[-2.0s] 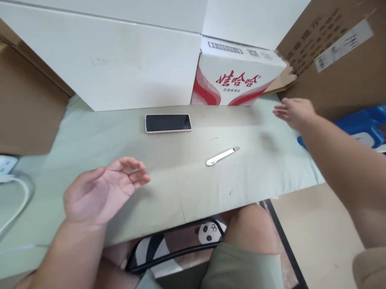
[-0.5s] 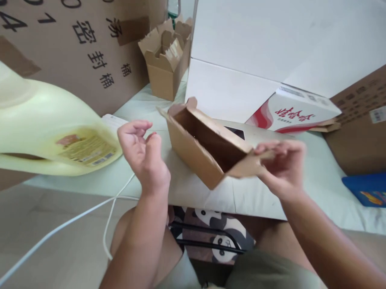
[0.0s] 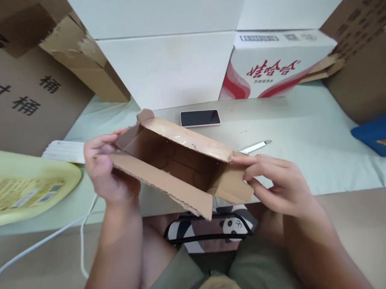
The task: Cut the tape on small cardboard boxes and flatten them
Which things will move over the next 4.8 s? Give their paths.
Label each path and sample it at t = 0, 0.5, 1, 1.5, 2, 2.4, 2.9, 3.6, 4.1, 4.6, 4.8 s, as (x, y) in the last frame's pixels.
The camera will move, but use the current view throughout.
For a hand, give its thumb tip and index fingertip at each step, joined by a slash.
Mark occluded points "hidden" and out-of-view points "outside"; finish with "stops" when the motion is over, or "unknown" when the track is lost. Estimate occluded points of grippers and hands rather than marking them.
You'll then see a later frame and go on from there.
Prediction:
small brown cardboard box: (178, 167) (179, 167) (188, 164) (194, 162) (195, 165) (189, 164) (190, 159) (185, 160) (182, 154) (182, 148) (186, 133)
left hand: (111, 155)/(114, 141) (96, 165)/(119, 153) (105, 170)/(128, 145) (133, 144)/(119, 129) (142, 148)/(98, 126) unknown
right hand: (252, 179)/(247, 188) (247, 171)/(232, 143) (242, 165)/(230, 140) (244, 165)/(234, 158) (239, 171)/(232, 158) (243, 173)/(228, 171) (251, 170)/(241, 137) (225, 165)/(224, 144) (225, 155)/(220, 141) (225, 157)/(221, 135) (227, 168)/(212, 147)

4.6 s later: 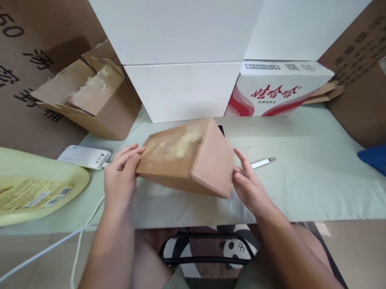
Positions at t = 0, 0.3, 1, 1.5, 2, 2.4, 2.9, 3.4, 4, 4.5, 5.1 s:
small brown cardboard box: (187, 158) (194, 145) (180, 166) (179, 166) (182, 164) (183, 164) (180, 165) (180, 165) (181, 165) (182, 165) (184, 164)
white utility knife: (260, 163) (260, 163) (260, 163) (260, 163) (248, 165) (291, 173) (240, 218) (236, 222) (247, 234) (266, 247) (241, 186)
left hand: (142, 153)/(149, 153) (171, 163)/(181, 173) (176, 186)/(185, 184) (174, 184)/(183, 186) (176, 183)/(184, 184) (178, 183)/(186, 185) (177, 184)/(187, 186) (177, 185)/(187, 186) (176, 185)/(186, 187) (177, 186)/(188, 186) (178, 183)/(179, 165)
right hand: (231, 172)/(227, 149) (233, 184)/(219, 161) (212, 196)/(204, 191) (219, 192)/(209, 191) (252, 169)/(245, 163) (285, 177)/(287, 170) (219, 206)/(219, 200) (214, 207)/(209, 211) (221, 212)/(217, 221) (233, 223)/(228, 233) (229, 174)/(223, 169)

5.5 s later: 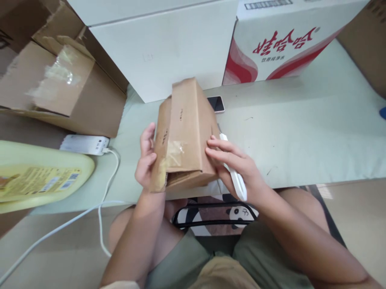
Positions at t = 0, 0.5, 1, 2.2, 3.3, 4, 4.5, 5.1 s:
small brown cardboard box: (184, 138) (199, 142) (216, 134) (210, 142) (241, 156) (246, 156) (214, 150) (211, 150)
white utility knife: (234, 170) (243, 180) (283, 142) hidden outside (316, 152) (369, 164) (369, 164)
left hand: (154, 153)/(154, 126) (173, 147)/(169, 135) (181, 146)/(187, 144) (191, 160)/(199, 149) (226, 168)/(222, 169) (231, 177)/(226, 162) (192, 169)/(187, 151) (186, 171)/(180, 161)
right hand: (217, 165)/(202, 154) (213, 186)/(199, 192) (249, 140)/(245, 130) (222, 156)/(224, 144) (250, 151)/(247, 147) (255, 151)/(254, 142) (253, 153)/(246, 149) (256, 156)/(241, 139)

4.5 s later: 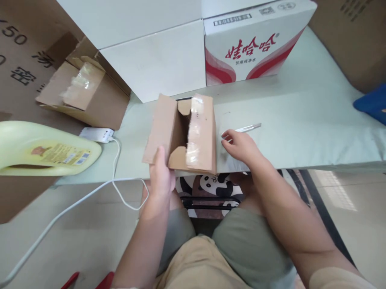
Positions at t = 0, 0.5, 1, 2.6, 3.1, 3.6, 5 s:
small brown cardboard box: (183, 135) (180, 135) (194, 131) (189, 176) (191, 180) (167, 147) (210, 97)
left hand: (160, 146)/(163, 136) (158, 150)/(158, 144) (167, 160)/(166, 156) unknown
right hand: (223, 142)/(220, 139) (215, 139)/(210, 128) (213, 154)/(213, 136) (222, 143)/(219, 132) (209, 148)/(212, 148) (227, 130)/(225, 130) (235, 126)/(236, 128)

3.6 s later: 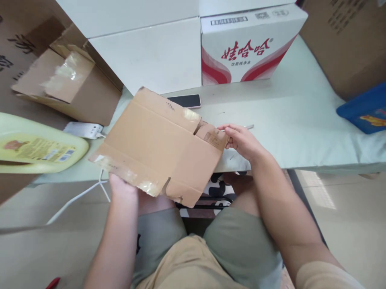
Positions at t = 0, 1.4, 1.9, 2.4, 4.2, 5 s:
small brown cardboard box: (160, 146) (204, 96) (355, 88) (294, 56) stops
small brown cardboard box: (68, 87) (68, 87) (68, 87) (68, 87) (75, 89) (167, 134)
left hand: (112, 149)/(127, 153) (156, 153)/(158, 162) (165, 156)/(162, 168) (165, 152)/(163, 166) (40, 72)/(32, 75) (129, 165)/(132, 166)
right hand: (220, 130)/(219, 130) (229, 127)/(230, 128) (334, 125)/(344, 133) unknown

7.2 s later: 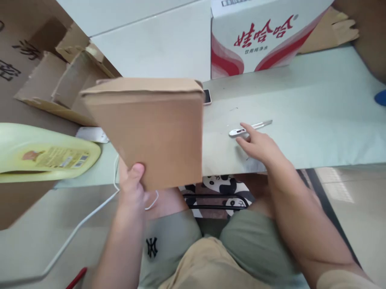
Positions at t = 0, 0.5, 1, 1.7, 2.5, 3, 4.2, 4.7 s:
small brown cardboard box: (154, 131) (168, 157) (181, 167) (173, 158) (172, 154) (171, 152) (167, 152) hidden
white utility knife: (249, 129) (240, 110) (218, 134) (220, 139) (206, 133) (202, 138) (221, 137) (224, 136)
left hand: (141, 163)/(140, 144) (140, 174)/(159, 164) (148, 173)/(169, 167) (144, 170)/(161, 158) unknown
right hand: (238, 138)/(241, 126) (241, 130)/(238, 123) (234, 145)/(224, 140) (233, 154)/(219, 147) (214, 152)/(202, 141) (211, 157)/(198, 145) (229, 155)/(215, 144) (232, 144)/(224, 131)

